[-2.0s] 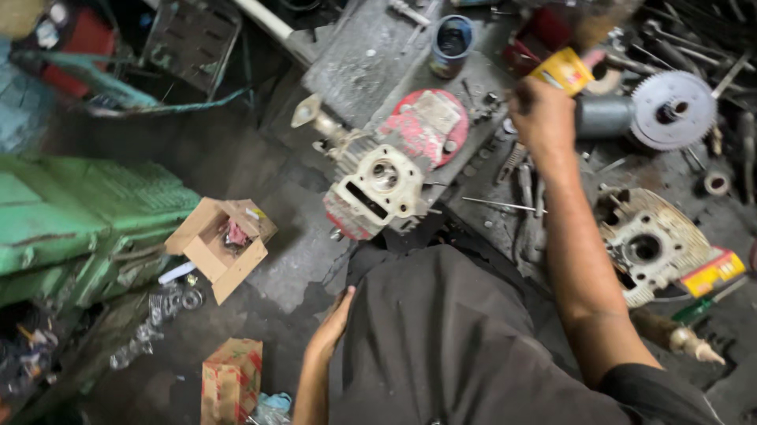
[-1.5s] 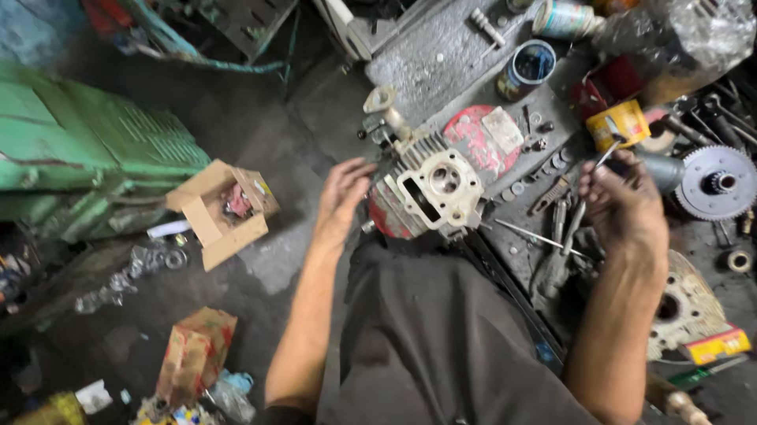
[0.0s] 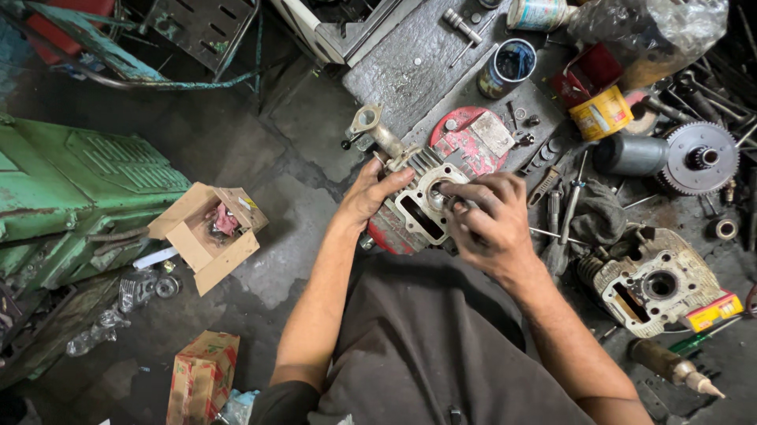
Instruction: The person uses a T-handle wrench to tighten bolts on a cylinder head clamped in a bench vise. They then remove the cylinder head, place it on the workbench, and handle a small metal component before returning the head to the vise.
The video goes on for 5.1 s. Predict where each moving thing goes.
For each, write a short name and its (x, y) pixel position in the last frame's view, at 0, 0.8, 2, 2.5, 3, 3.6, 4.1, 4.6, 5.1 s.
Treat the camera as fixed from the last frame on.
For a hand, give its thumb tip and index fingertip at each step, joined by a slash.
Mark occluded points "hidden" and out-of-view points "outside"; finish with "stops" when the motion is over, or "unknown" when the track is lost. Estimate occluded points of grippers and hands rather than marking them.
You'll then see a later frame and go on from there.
finned cylinder head with intake pipe: (426, 198) (433, 199) (433, 202) (434, 200) (433, 202) stops
left hand: (409, 176)/(410, 147) (408, 173)/(414, 146) (405, 172)/(407, 138) (406, 176)/(412, 144) (407, 188)/(413, 153) (407, 198)/(403, 161) (411, 213)/(408, 176) (413, 203)/(406, 158) (415, 206)/(411, 160)
right hand: (450, 208)/(468, 216) (450, 221)/(452, 203) (436, 243)/(450, 183) (458, 234)/(460, 196) (453, 248)/(473, 207) (473, 253)/(513, 235) (423, 252)/(493, 224) (429, 252)/(489, 220) (423, 256)/(475, 210)

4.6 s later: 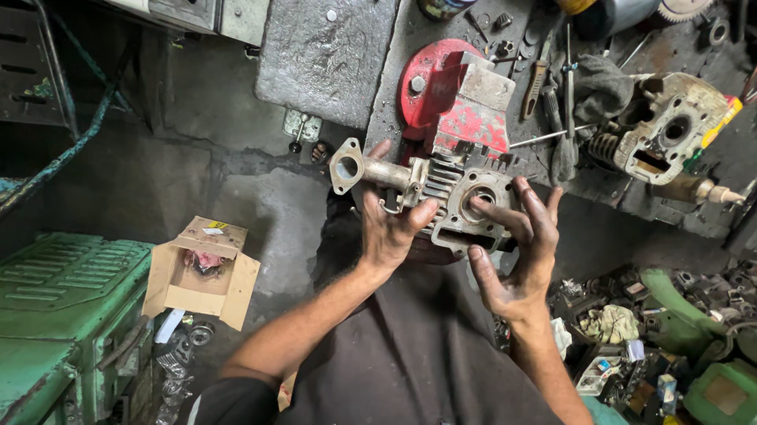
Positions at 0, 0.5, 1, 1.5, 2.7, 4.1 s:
left hand: (433, 208)/(384, 145) (431, 203)/(387, 142) (419, 197)/(382, 131) (403, 183)/(360, 126) (403, 177)/(381, 125) (417, 185)/(388, 129)
right hand: (472, 244)/(531, 195) (468, 249)/(512, 193) (485, 232)/(512, 196) (468, 242)/(464, 185) (503, 212)/(528, 191) (500, 221)/(512, 202)

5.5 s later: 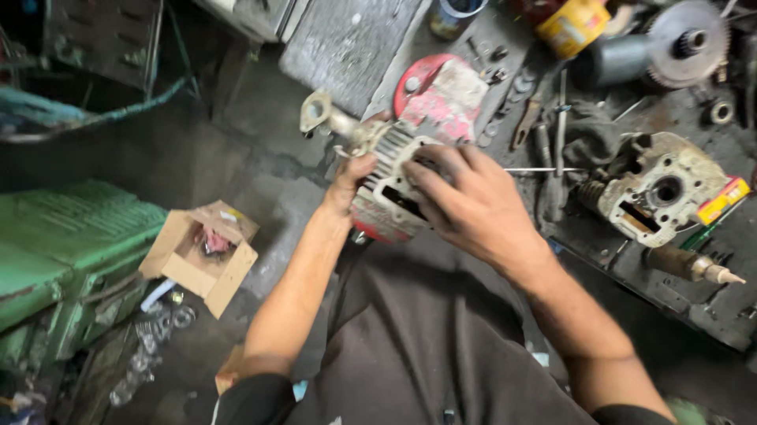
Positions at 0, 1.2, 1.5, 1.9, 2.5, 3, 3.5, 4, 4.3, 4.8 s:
steel engine valve: hidden hidden hidden (582, 42) (562, 88) (614, 145) (591, 153) (582, 81) (534, 74) (529, 77)
left hand: (368, 158)/(387, 116) (348, 242)/(347, 252) (355, 257)/(356, 258) (367, 239)/(364, 232) (426, 271)/(421, 238) (389, 188)/(380, 155) (449, 239)/(444, 167) (464, 217)/(445, 160) (473, 211)/(443, 158) (390, 231)/(365, 230)
right hand: (428, 200)/(412, 168) (515, 37)/(519, 27) (502, 90)/(510, 60) (581, 46)/(596, 45) (548, 118)/(591, 52) (595, 168)/(653, 118) (577, 171)/(632, 127) (570, 112)/(612, 52) (530, 102)/(557, 32) (522, 101)/(547, 44)

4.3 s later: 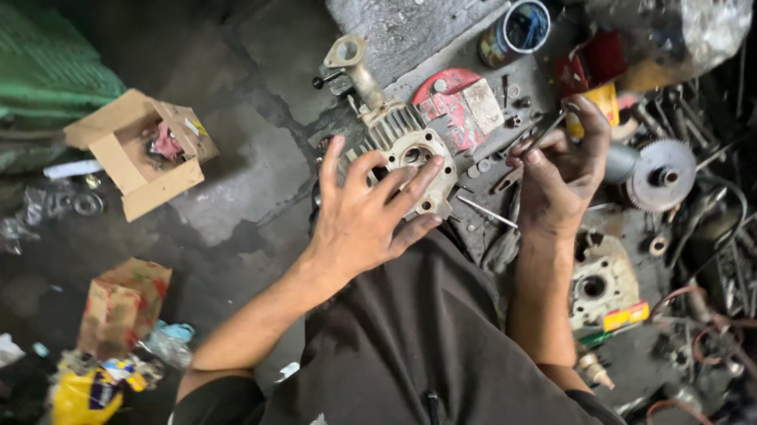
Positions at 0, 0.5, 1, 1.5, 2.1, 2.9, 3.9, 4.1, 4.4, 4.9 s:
steel engine valve: (545, 132) (541, 133) (427, 143) (417, 152) hidden hidden hidden hidden hidden hidden
left hand: (440, 222)/(440, 159) (358, 204)/(335, 190) (344, 272)/(331, 268) (405, 229)/(410, 201) (396, 198)/(414, 177) (395, 193)/(417, 178) (386, 188)/(418, 178) (383, 193)/(409, 172) (389, 196)/(411, 176) (390, 196)/(421, 176)
right hand: (531, 154)/(581, 107) (525, 150)/(569, 112) (433, 153)/(445, 127) (437, 167)/(423, 142) (439, 188)/(422, 162) (435, 197)/(418, 167) (410, 195)/(402, 149) (414, 217)/(403, 169) (411, 211)/(408, 169) (424, 205)/(421, 172)

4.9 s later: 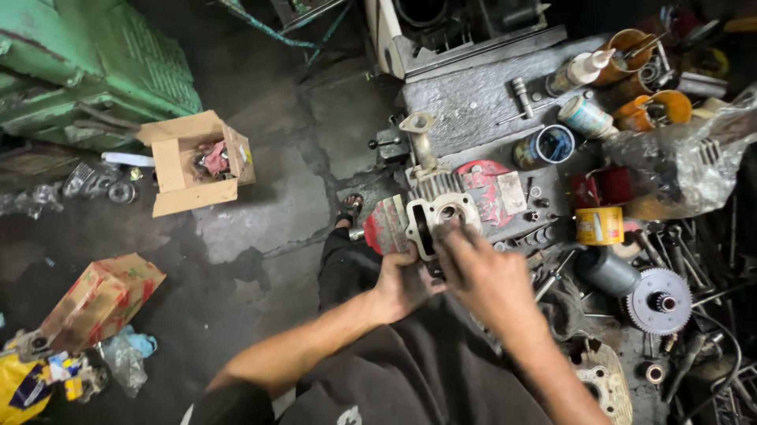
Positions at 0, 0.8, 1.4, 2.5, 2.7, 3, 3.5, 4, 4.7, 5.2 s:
steel engine valve: hidden hidden (691, 306) (586, 321) (575, 295) (563, 289) (557, 286) (523, 332) (512, 334) (494, 310)
dirty grey rag: (564, 309) (564, 309) (564, 309) (564, 309) (564, 309) (560, 298) (559, 299) (564, 304) (569, 290) (569, 290)
left hand: (413, 247)/(442, 240) (421, 266)/(423, 260) (359, 270)/(344, 247) (556, 286)/(554, 272) (531, 274)/(530, 276) (531, 284)/(533, 273) (529, 286)/(537, 264) (539, 275)/(546, 256) (364, 303)/(362, 295) (396, 341)/(405, 325)
right hand: (446, 258)/(449, 229) (560, 168)/(553, 165) (661, 324)/(679, 334) (563, 343)/(570, 336) (561, 323)/(566, 308) (550, 315)/(555, 304) (549, 319)/(559, 307) (526, 351)/(536, 349) (509, 359)/(513, 355) (508, 334)/(510, 333)

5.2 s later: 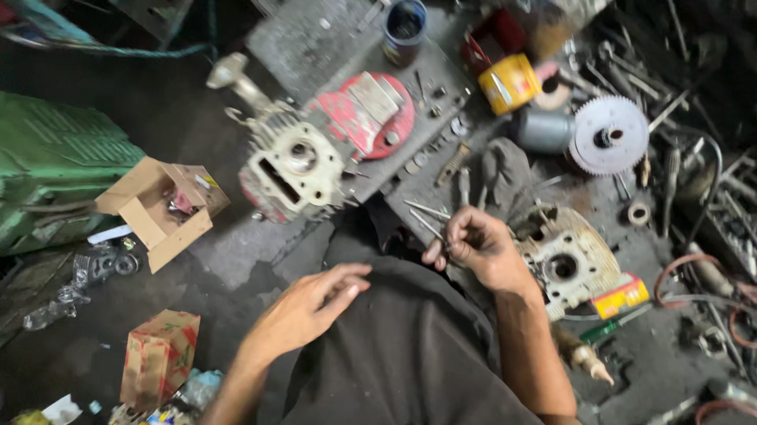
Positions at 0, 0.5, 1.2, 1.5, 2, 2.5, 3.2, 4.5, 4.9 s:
steel engine valve: (427, 226) (365, 217) (396, 198) (374, 205) (363, 255) (304, 180) (334, 148) hidden hidden
left hand: (348, 296)/(358, 277) (368, 226)/(382, 219) (291, 253)/(291, 254) (264, 258)/(284, 258) (350, 244)/(354, 239) (320, 191)/(308, 170) (336, 157)/(326, 143) (343, 161)/(338, 146) (344, 161)/(336, 147)
right hand: (447, 243)/(451, 241) (391, 233)/(399, 231) (408, 227)/(419, 222) (382, 232)/(387, 230) (372, 257)/(372, 233) (428, 314)/(432, 309) (523, 183)/(532, 181) (519, 136)/(531, 133) (522, 126)/(595, 105)

